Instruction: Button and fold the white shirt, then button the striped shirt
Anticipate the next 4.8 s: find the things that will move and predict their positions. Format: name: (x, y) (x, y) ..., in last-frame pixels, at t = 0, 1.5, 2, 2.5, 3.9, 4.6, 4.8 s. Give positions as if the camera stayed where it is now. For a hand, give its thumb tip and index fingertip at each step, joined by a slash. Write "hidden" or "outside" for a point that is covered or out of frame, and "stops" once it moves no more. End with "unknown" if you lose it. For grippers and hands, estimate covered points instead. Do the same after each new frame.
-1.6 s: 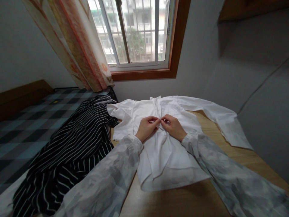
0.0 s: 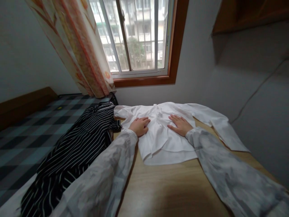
left hand: (146, 128)/(151, 122) (159, 130)/(159, 131) (157, 130)/(159, 131) (159, 130)/(160, 130) (160, 129)/(159, 131) (160, 129)/(159, 129) (159, 129)/(159, 128)
right hand: (168, 126)/(168, 118) (162, 125)/(162, 126) (159, 129)/(161, 129) (162, 126)/(164, 128) (158, 129)/(161, 130) (161, 129)/(159, 131) (161, 130)/(159, 132)

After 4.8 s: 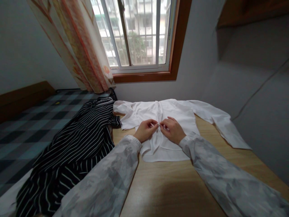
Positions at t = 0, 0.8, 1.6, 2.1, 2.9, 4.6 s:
white shirt: (162, 120) (162, 120) (167, 123) (166, 125) (153, 135) (149, 127)
left hand: (159, 126)/(159, 125) (162, 126)/(158, 127) (154, 129)/(154, 124) (154, 125)/(155, 123) (148, 126)/(149, 125) (162, 99)/(161, 103)
right hand: (161, 127)/(159, 128) (159, 126)/(160, 128) (193, 111)/(205, 105) (191, 111)/(189, 113) (174, 118)/(168, 111) (174, 120)/(175, 102)

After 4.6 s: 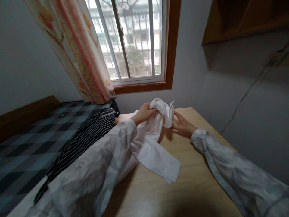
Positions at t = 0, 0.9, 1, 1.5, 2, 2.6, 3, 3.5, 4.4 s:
white shirt: (148, 134) (147, 130) (147, 129) (154, 123) (151, 126) (151, 127) (148, 126) (154, 123) (156, 127)
left hand: (158, 110)/(157, 113) (127, 114)/(121, 115) unknown
right hand: (169, 126)/(169, 111) (187, 112)/(189, 112) (186, 107)/(188, 110) unknown

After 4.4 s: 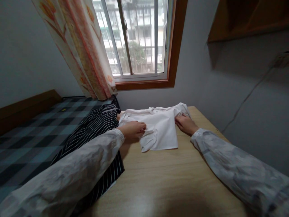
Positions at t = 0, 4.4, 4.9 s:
white shirt: (158, 125) (160, 135) (161, 136)
left hand: (145, 136)/(146, 131) (159, 134)/(155, 136) (158, 134)/(155, 136)

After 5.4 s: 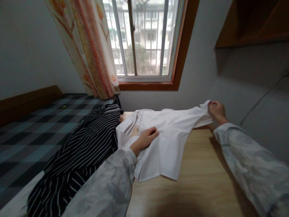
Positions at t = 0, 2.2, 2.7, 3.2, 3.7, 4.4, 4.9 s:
white shirt: (165, 136) (178, 146) (171, 149) (176, 150) (172, 150) (174, 159) (171, 156)
left hand: (160, 133)/(155, 136) (152, 140)/(145, 139) (141, 139)/(135, 137) (143, 133)/(138, 132) (139, 131)/(136, 132) (138, 137)/(131, 137) (135, 122)/(130, 122)

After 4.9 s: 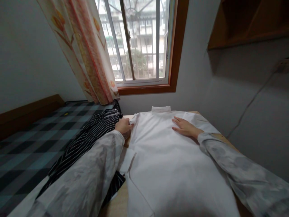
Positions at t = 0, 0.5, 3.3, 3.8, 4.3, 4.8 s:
white shirt: (171, 157) (171, 158) (166, 159) (167, 151) (164, 144) (163, 142)
right hand: (173, 128)/(172, 121) (171, 127)/(170, 121) (180, 133)/(182, 127) (178, 128)/(179, 121) (176, 123)/(178, 117) (171, 135)/(170, 125)

